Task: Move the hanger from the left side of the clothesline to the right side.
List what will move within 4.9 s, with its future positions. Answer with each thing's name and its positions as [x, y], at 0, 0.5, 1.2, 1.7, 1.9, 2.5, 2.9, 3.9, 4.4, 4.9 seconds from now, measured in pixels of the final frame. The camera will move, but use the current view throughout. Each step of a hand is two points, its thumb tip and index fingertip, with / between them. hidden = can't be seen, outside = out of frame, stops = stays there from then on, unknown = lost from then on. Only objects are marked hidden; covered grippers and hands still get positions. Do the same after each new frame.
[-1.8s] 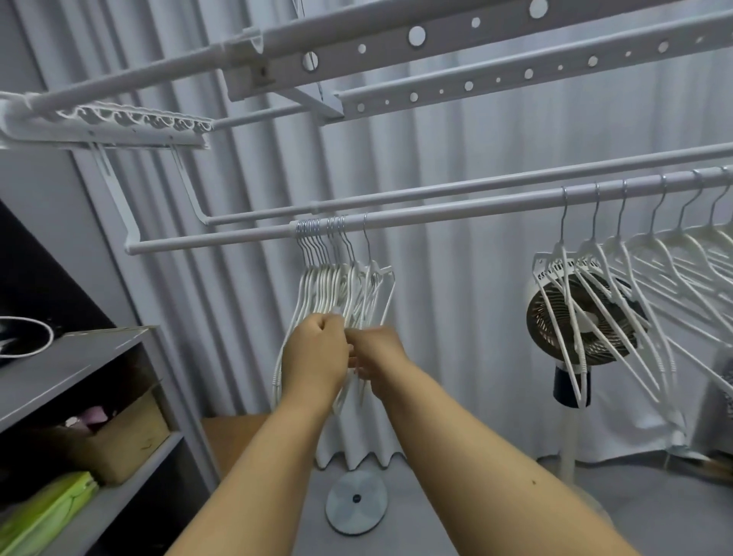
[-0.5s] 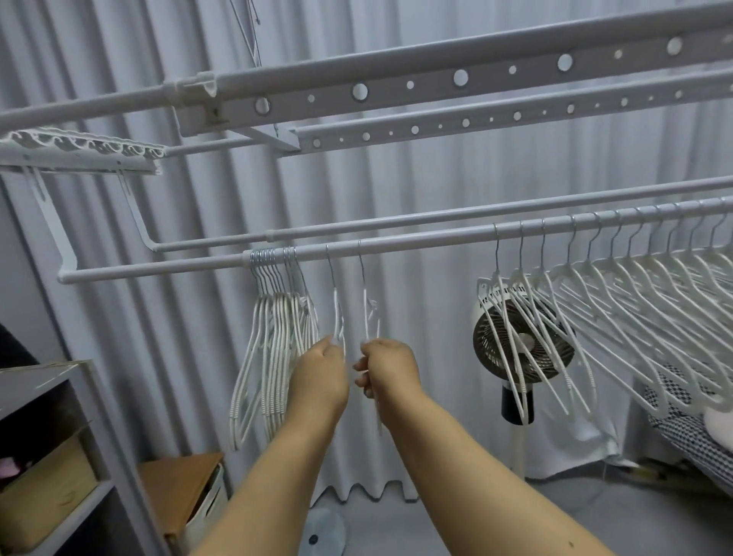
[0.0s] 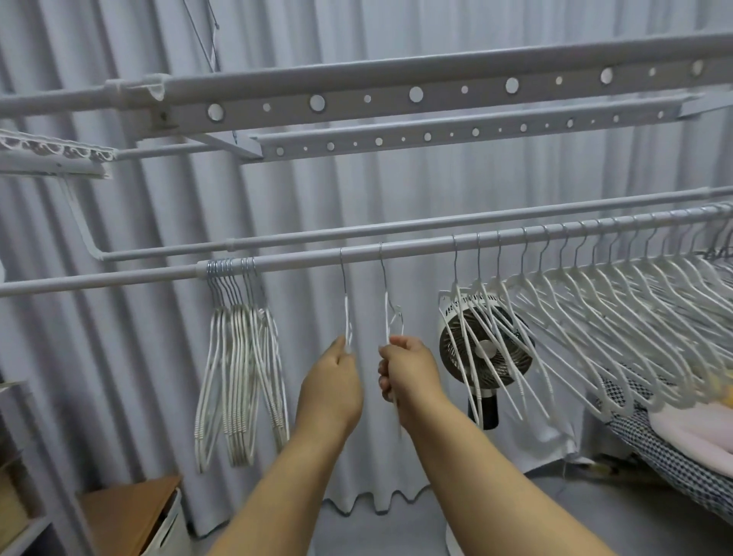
white clothes hanger: [394, 350] [425, 345] [446, 341] [449, 341] [449, 341] [452, 342] stops
white clothes hanger: [348, 347] [391, 341] [415, 336] [420, 338] [422, 338] [428, 339] [428, 341] stops
left hand: [342, 345]/[342, 327] [385, 334]/[384, 321] [414, 328]/[424, 329] [420, 326]/[427, 324] [425, 329]/[426, 332] [426, 333]/[434, 362] [424, 329]/[436, 373] [354, 321]/[369, 360] [288, 335]/[303, 369] [220, 346]/[244, 377]
right hand: [385, 354]/[383, 344] [425, 345]/[420, 331] [450, 339]/[444, 325] [453, 338]/[444, 323] [456, 339]/[448, 324] [460, 339]/[453, 335] [451, 336]/[449, 342] [393, 324]/[398, 314] [317, 359]/[312, 357] [245, 389]/[246, 396]

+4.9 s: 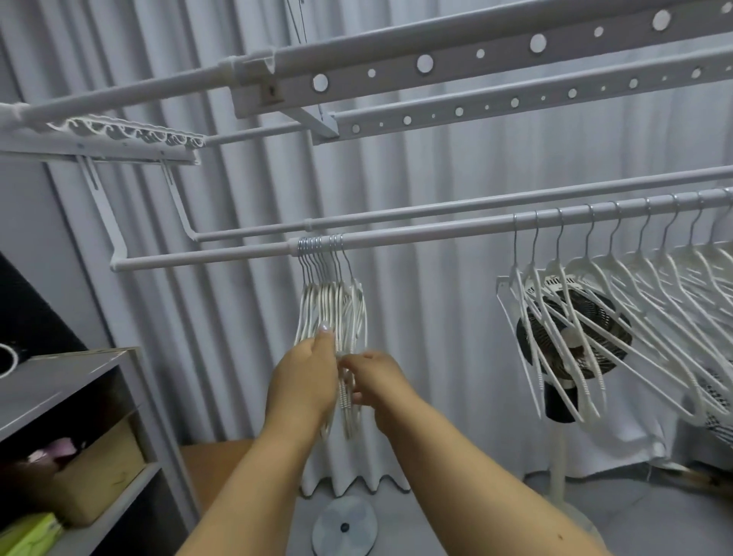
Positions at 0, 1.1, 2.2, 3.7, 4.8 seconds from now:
white clothes hanger: [359, 338] [365, 343] [427, 335] [500, 331] [505, 332]
white clothes hanger: hidden [349, 343] [392, 333] [467, 330] [479, 331]
left hand: [324, 321]/[344, 351] [365, 355]/[348, 334] [390, 329]/[394, 328] [468, 332]/[474, 320] [479, 333]/[497, 328]
right hand: [339, 364]/[341, 370] [366, 349]/[357, 353] [428, 344]/[428, 327] [507, 335]/[502, 315] [511, 336]/[508, 316]

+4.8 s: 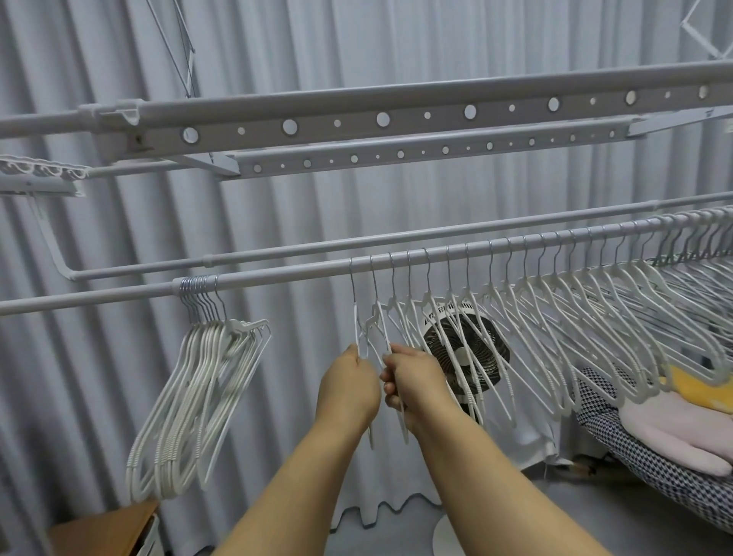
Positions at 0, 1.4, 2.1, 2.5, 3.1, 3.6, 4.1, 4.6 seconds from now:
white clothes hanger: hidden hidden hidden hidden [219, 381] [212, 390] [234, 380] [294, 367]
bunch of white hangers: [197, 398] [197, 398] [197, 398] [197, 398] [195, 398] [191, 401] [192, 398] [215, 394]
left hand: [354, 362]/[373, 356] [359, 355]/[372, 365] [290, 356]/[307, 389] [180, 369]/[191, 371] [214, 393]/[214, 413] [210, 403]/[217, 409] [211, 392]/[207, 410] [220, 386]/[221, 401]
right hand: [386, 362]/[388, 343] [374, 359]/[384, 350] [316, 348]/[320, 344] [244, 392]/[246, 399] [209, 407]/[211, 406] [229, 406]/[222, 404] [247, 391]/[239, 396] [290, 376]/[289, 369]

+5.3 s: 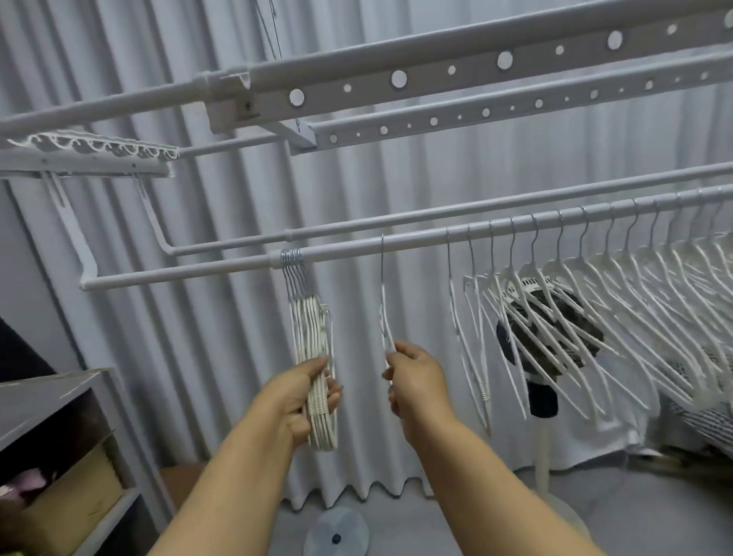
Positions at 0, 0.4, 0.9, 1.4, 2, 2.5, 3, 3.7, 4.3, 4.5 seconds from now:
white clothes hanger: [388, 342] [394, 340] [416, 338] [426, 337] [406, 341] stops
white clothes hanger: hidden hidden hidden hidden hidden [309, 361] [332, 357] [384, 352] [389, 351] [379, 342]
bunch of white hangers: [314, 367] [300, 362] [311, 360] [311, 360] [307, 361] stops
left hand: [329, 359]/[332, 375] [331, 359]/[331, 370] [341, 355]/[342, 369] [341, 353]/[342, 367] [334, 354]/[345, 374] [334, 362]/[348, 372] [329, 362]/[337, 374] stops
right hand: [393, 356]/[377, 348] [416, 350]/[405, 338] [440, 353]/[423, 345] [443, 349]/[443, 332] [422, 338]/[449, 331] [327, 350]/[328, 366] [363, 351]/[362, 340] [417, 341]/[417, 328] [421, 341]/[423, 329] [418, 338]/[436, 327]

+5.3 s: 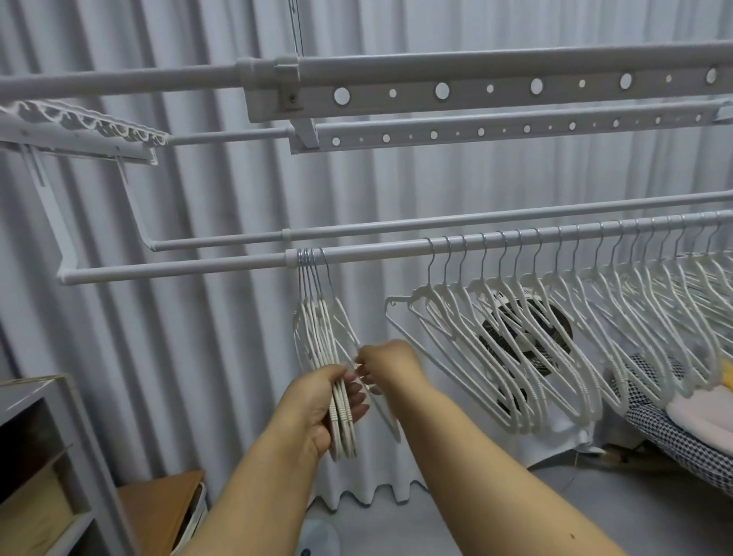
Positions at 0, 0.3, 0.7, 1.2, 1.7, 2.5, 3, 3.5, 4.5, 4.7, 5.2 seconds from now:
white clothes hanger: [355, 361] [378, 358] [407, 354] [417, 352] [424, 349] [421, 337] stops
white clothes hanger: hidden hidden hidden hidden hidden [344, 363] [369, 360] [404, 355] [400, 338] stops
right hand: [358, 354]/[352, 366] [386, 345]/[382, 333] [412, 344]/[407, 331] [427, 346]/[420, 329] [430, 345]/[424, 329] [338, 346]/[338, 363] [377, 342]/[375, 323] [412, 352]/[409, 344] [403, 322]/[408, 309] [370, 328]/[370, 334] [333, 349]/[338, 349]

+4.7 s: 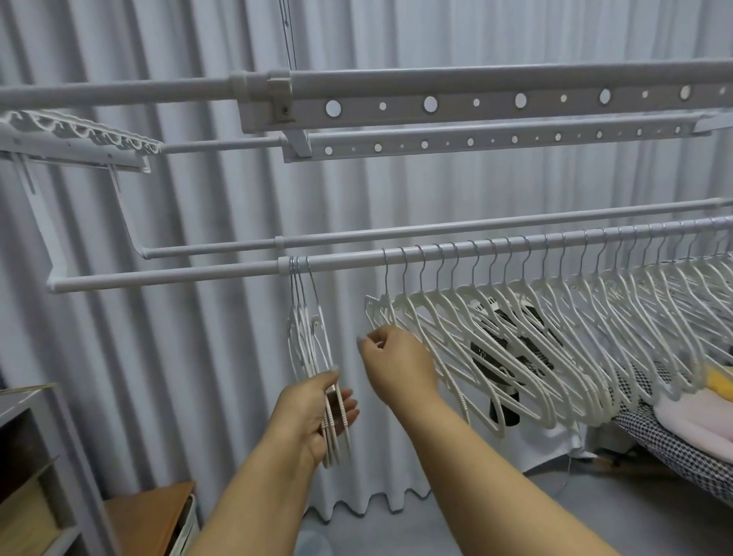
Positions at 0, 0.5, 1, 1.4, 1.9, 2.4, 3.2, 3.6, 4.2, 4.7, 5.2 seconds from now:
white clothes hanger: hidden [338, 369] [366, 362] [375, 363] [379, 361] [373, 353] [373, 338] stops
white clothes hanger: hidden hidden hidden hidden hidden hidden [337, 367] [354, 365] [363, 363] [362, 364] [359, 359]
left hand: [339, 370]/[345, 386] [345, 368]/[354, 379] [324, 373]/[337, 384] [324, 371]/[337, 384] [324, 373]/[338, 385] [325, 373]/[340, 390] [319, 379]/[331, 387] [322, 379]/[331, 389] stops
right hand: [363, 334]/[363, 340] [327, 355]/[332, 355] [371, 350]/[368, 332] [381, 352]/[379, 332] [387, 353]/[381, 334] [362, 323]/[365, 319] [337, 350]/[329, 344] [362, 362]/[356, 358] [370, 359]/[359, 354] [371, 354]/[365, 347] [347, 318]/[352, 307]

